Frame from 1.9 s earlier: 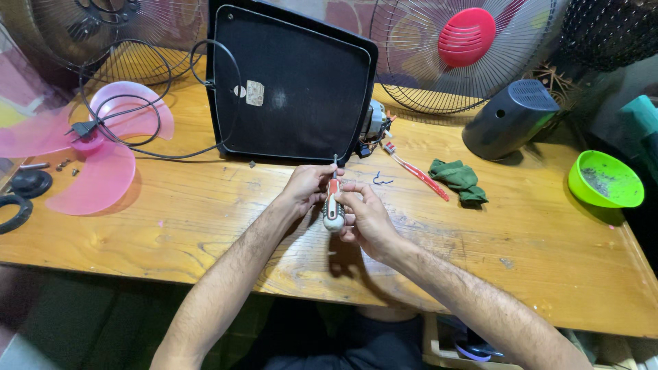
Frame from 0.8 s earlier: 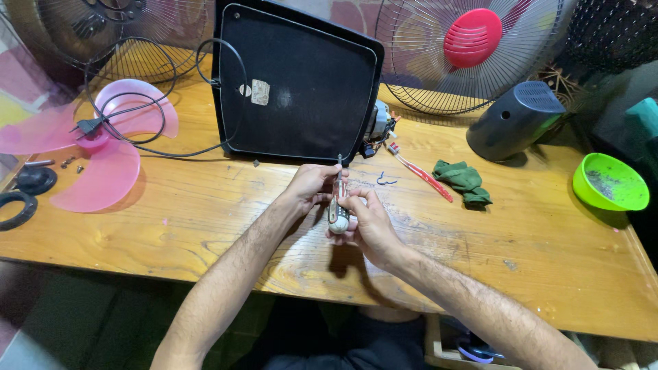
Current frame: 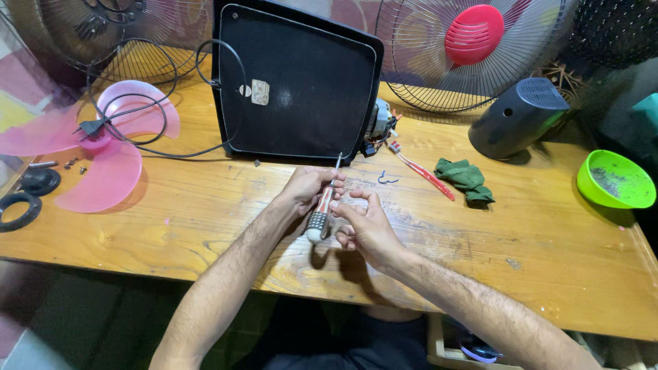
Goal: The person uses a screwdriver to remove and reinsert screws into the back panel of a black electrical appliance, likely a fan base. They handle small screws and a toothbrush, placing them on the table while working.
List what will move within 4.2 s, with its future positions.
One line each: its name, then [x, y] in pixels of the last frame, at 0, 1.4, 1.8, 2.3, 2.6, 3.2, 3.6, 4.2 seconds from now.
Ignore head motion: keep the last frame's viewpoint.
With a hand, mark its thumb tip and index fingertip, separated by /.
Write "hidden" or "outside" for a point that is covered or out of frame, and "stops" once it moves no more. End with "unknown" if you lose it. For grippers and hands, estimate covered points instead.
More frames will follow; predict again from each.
red and white handled screwdriver: [324, 203] [354, 199] [353, 198] [358, 194] [355, 192] [356, 191] [353, 192] [349, 190]
left hand: [335, 170]/[342, 178] [344, 168]/[347, 174] [342, 167]/[357, 173] [349, 166]/[354, 176] [348, 168]/[358, 173] [349, 172]/[352, 175] [342, 174]/[354, 170] [342, 171]/[353, 167]
right hand: [335, 204]/[349, 196] [356, 195]/[357, 200] [358, 189]/[348, 205] [374, 220]/[366, 190] [371, 217]/[363, 182] [366, 219]/[355, 192] [366, 213]/[357, 188] [358, 217]/[346, 193]

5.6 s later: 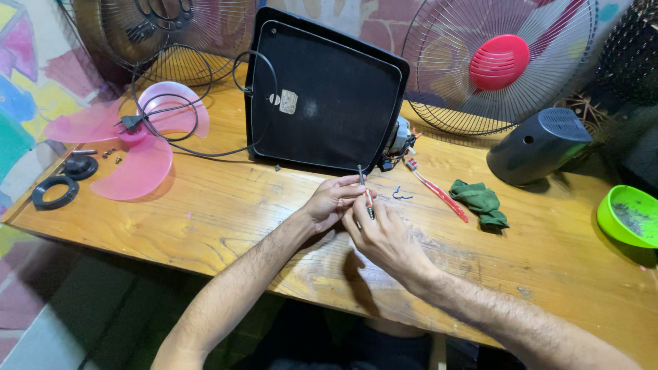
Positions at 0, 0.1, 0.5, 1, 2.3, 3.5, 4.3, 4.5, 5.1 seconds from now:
left hand: [359, 188]/[365, 180] [363, 185]/[370, 180] [361, 185]/[370, 179] [362, 187]/[363, 175] [362, 189]/[367, 170] [368, 186]/[358, 167] stops
right hand: [364, 224]/[355, 202] [362, 227]/[358, 203] [364, 219]/[363, 197] [370, 232]/[357, 210] [355, 225]/[368, 196] [369, 217]/[366, 204] [367, 225]/[365, 204] [371, 224]/[365, 203] [380, 222]/[374, 198]

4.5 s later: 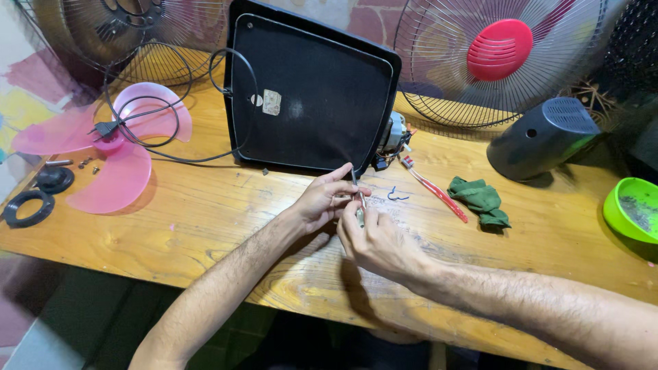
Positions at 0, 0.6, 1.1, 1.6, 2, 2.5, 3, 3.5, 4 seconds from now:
right hand: [362, 230]/[355, 208] [372, 228]/[365, 203] [367, 220]/[364, 196] [371, 229]/[364, 211] [372, 228]/[365, 198] [366, 227]/[361, 207] [367, 229]/[357, 204] [366, 232]/[361, 209] [369, 232]/[360, 203]

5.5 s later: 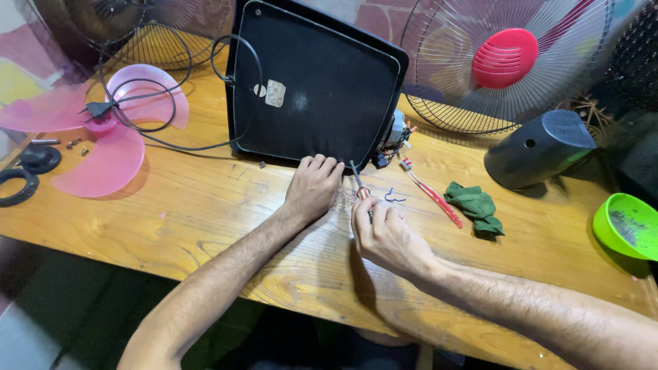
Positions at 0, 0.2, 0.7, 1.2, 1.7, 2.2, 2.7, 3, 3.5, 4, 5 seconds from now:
red and white handled screwdriver: [366, 199] [365, 197] [362, 197] [364, 195] [365, 195] [364, 194] [370, 197] [352, 195] [272, 173] [230, 174] [190, 169]
left hand: [337, 177]/[338, 166] [339, 175]/[337, 170] [340, 173]/[339, 166] [341, 175]/[340, 166] [339, 176]/[340, 165] [340, 177]/[340, 163] [340, 183]/[341, 165] [320, 174]/[316, 167] [209, 165]/[207, 159] [142, 166]/[141, 163] [38, 153]/[35, 144]
right hand: [376, 218]/[370, 193] [376, 212]/[368, 187] [376, 211]/[362, 188] [377, 217]/[371, 187] [359, 210]/[371, 189] [358, 208]/[371, 186] [364, 212]/[372, 187] [349, 216]/[355, 191] [271, 189]/[268, 166] [230, 188]/[225, 168] [169, 173]/[152, 151]

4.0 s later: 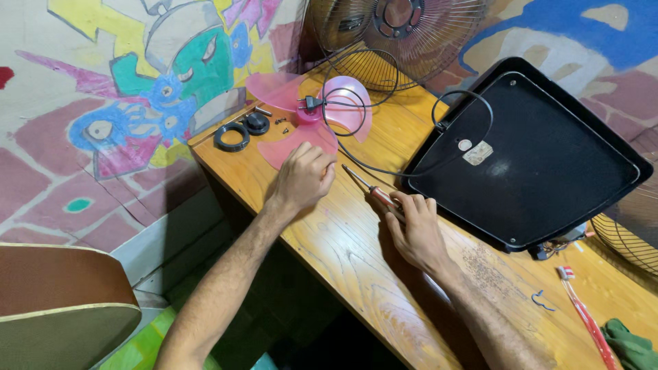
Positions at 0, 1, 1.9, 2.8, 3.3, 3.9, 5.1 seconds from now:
red and white handled screwdriver: [385, 199] [365, 186] hidden hidden [370, 202] stops
small metal screw: [283, 120] [283, 120] [277, 121] hidden hidden [486, 138] [450, 145]
left hand: [331, 166]/[331, 163] [265, 124]/[267, 118] [266, 137]/[265, 126] [265, 129]/[261, 126] [283, 125]/[282, 120] [460, 175]/[448, 148] [435, 143]/[430, 122]
right hand: [389, 215]/[392, 196] [351, 181]/[350, 160] [287, 128]/[284, 119] [294, 124]/[298, 116] [382, 124]/[385, 122] [485, 141]/[491, 133] [451, 148]/[454, 141]

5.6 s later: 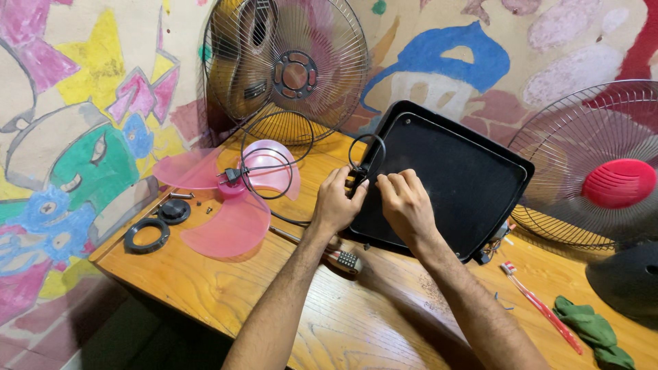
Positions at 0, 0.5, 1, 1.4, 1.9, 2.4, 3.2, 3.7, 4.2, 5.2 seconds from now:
small metal screw: [377, 183] [375, 183] hidden hidden hidden [349, 227] stops
left hand: [366, 182]/[357, 164] [366, 185]/[356, 167] [351, 210]/[351, 170] stops
right hand: [381, 187]/[382, 177] [379, 188]/[380, 176] [357, 235]/[355, 224] [358, 241]/[358, 222] [358, 237]/[358, 219] [354, 229]/[358, 222] [360, 234]/[356, 221] [357, 239]/[353, 223] [353, 235]/[351, 221] [351, 238]/[353, 222]

